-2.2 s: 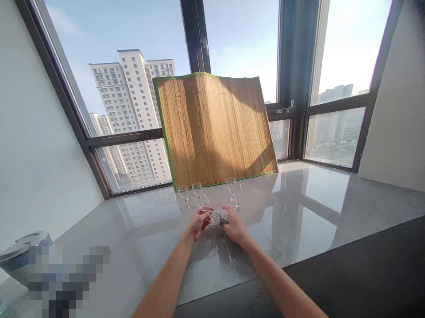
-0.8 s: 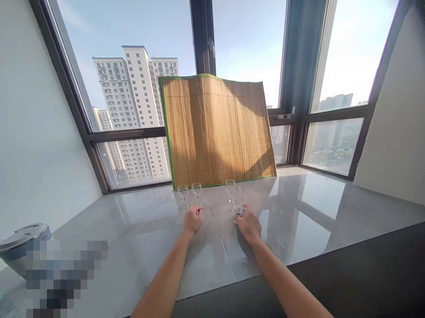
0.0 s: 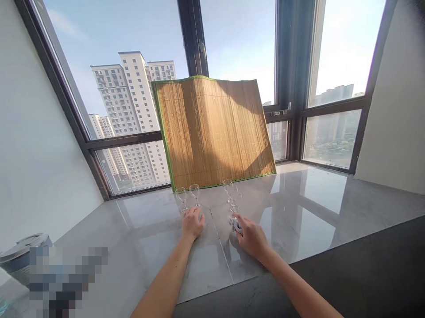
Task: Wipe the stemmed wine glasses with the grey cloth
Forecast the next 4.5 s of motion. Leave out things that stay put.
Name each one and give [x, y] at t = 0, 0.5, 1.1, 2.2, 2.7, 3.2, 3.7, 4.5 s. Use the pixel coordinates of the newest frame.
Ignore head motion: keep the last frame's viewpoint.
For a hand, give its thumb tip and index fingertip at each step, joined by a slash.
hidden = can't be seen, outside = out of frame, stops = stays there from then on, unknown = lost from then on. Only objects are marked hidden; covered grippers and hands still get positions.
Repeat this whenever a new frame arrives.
grey cloth: [236, 225] [234, 218] [231, 222] [212, 212] [217, 209] [212, 214] stops
clear stemmed wine glass: [195, 195] [195, 195] [195, 195] [196, 201] [203, 211] [205, 212] [199, 203] [202, 207]
left hand: [202, 215]/[202, 210] [207, 213]/[203, 207] [205, 216]/[202, 216] [196, 208]/[196, 204] [197, 214]/[200, 214] [199, 213]/[202, 211] [207, 207]/[205, 207] [212, 210]/[208, 211]
right hand: [242, 230]/[234, 216] [241, 225]/[234, 213] [239, 231]/[230, 217] [216, 216]/[213, 202] [222, 214]/[218, 201] [210, 214]/[212, 201] [214, 213]/[217, 201] [212, 217]/[213, 204]

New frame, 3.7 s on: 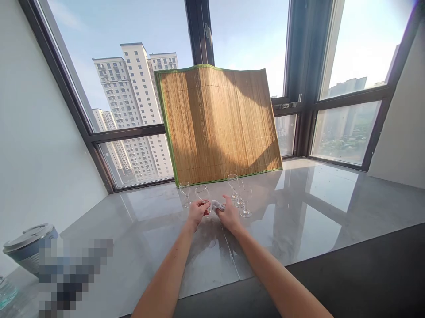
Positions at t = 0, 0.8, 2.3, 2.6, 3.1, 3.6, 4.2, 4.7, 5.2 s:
grey cloth: [217, 208] [217, 209] [214, 210] [219, 207] [217, 207] [220, 208] [207, 217] [214, 208] [218, 207]
clear stemmed wine glass: [203, 197] [207, 201] [208, 210] [210, 203] [201, 194] [202, 200] [205, 198] [219, 193] [221, 189]
clear stemmed wine glass: [186, 193] [186, 193] [186, 193] [186, 193] [186, 193] [186, 193] [186, 193] [186, 195] [198, 195]
left hand: [211, 201]/[209, 201] [216, 204]/[212, 205] [200, 208]/[205, 208] [201, 206]/[204, 206] [210, 200]/[208, 199] [210, 206]/[206, 204] [188, 202]/[181, 197] [193, 198]/[191, 197] [200, 202]/[200, 200]
right hand: [218, 208]/[222, 196] [216, 212]/[217, 199] [214, 213]/[214, 199] [216, 204]/[220, 193] [217, 209]/[217, 201] [221, 211]/[219, 203] [211, 224]/[202, 209] [219, 215]/[214, 204] [221, 209]/[218, 198]

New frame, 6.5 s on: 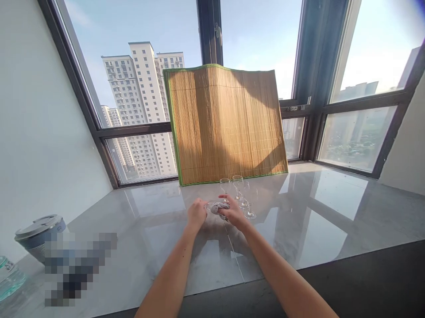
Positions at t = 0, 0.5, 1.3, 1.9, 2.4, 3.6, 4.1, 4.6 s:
grey cloth: [219, 208] [224, 204] [272, 184] [265, 198] stops
clear stemmed wine glass: [212, 207] [202, 195] [215, 204] [221, 202] [226, 201] [223, 199] [191, 192] [190, 192]
left hand: [205, 206]/[209, 208] [212, 200]/[211, 199] [224, 211]/[220, 210] [220, 212]/[219, 214] [224, 213]/[223, 212] [233, 219]/[229, 211] [201, 210]/[194, 205] [238, 207]/[232, 202]
right hand: [218, 211]/[218, 198] [222, 207]/[223, 197] [267, 187]/[275, 179] [268, 204]/[270, 190] [268, 207]/[267, 191] stops

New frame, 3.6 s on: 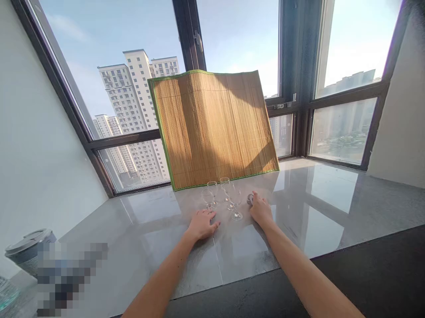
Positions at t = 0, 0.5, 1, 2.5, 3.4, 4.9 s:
clear stemmed wine glass: [236, 201] [236, 201] [236, 201] [185, 219] [171, 217] [171, 217]
clear stemmed wine glass: [213, 193] [213, 193] [213, 192] [169, 208] stops
clear stemmed wine glass: [207, 203] [178, 198] stops
clear stemmed wine glass: [230, 195] [230, 195] [230, 195] [230, 195] [229, 195] [189, 194]
left hand: [219, 222]/[217, 214] [190, 214]/[184, 210] [225, 210]/[221, 204] [204, 239]/[202, 230] [247, 220]/[238, 206] [237, 206]/[233, 203]

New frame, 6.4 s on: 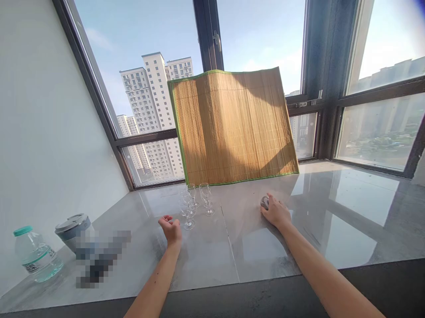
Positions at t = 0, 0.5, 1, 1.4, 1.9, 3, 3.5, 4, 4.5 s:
grey cloth: [265, 202] [264, 202] [260, 202] [242, 199] [241, 199] [243, 202] [241, 203] [238, 212] [248, 200]
clear stemmed wine glass: [187, 211] [186, 209] [220, 201] [218, 200] [220, 199] [229, 205] [227, 203] [230, 212] [226, 202]
left hand: [177, 221]/[169, 218] [190, 218]/[188, 215] [224, 205]/[226, 208] [217, 204]/[219, 207] [221, 205]/[222, 209] [223, 212]/[224, 214] [220, 211]/[221, 214] [220, 214]/[223, 216] [225, 210]/[226, 211]
right hand: [264, 205]/[268, 195] [267, 206]/[267, 194] [264, 206]/[262, 191] [242, 203]/[248, 184] [243, 202]/[245, 185] [244, 202]/[245, 190] [239, 203]/[242, 190] [240, 208]/[235, 198] [249, 198]/[253, 191]

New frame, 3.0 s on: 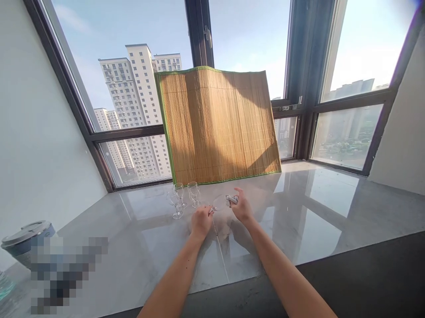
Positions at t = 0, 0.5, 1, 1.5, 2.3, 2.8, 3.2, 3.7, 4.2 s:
grey cloth: [232, 201] [230, 202] [227, 211] [237, 198] [222, 209] [222, 205] [230, 202] [215, 216] [219, 210]
clear stemmed wine glass: [218, 204] [216, 202] [219, 212] [215, 201] [213, 202] [219, 202] [217, 199] [216, 199] [223, 194]
left hand: [212, 212]/[212, 214] [209, 211]/[210, 213] [209, 214]/[212, 216] [214, 210]/[215, 211] [218, 207]/[216, 206] [218, 210]/[221, 211] [196, 205]/[198, 210] [194, 207]/[187, 206] [200, 205]/[191, 202]
right hand: [233, 201]/[234, 189] [228, 202]/[231, 189] [229, 206]/[224, 197] [238, 196]/[241, 190] [219, 212]/[221, 197] [223, 210]/[225, 197] [231, 206]/[233, 194] [218, 222]/[213, 211] [223, 214]/[220, 205]

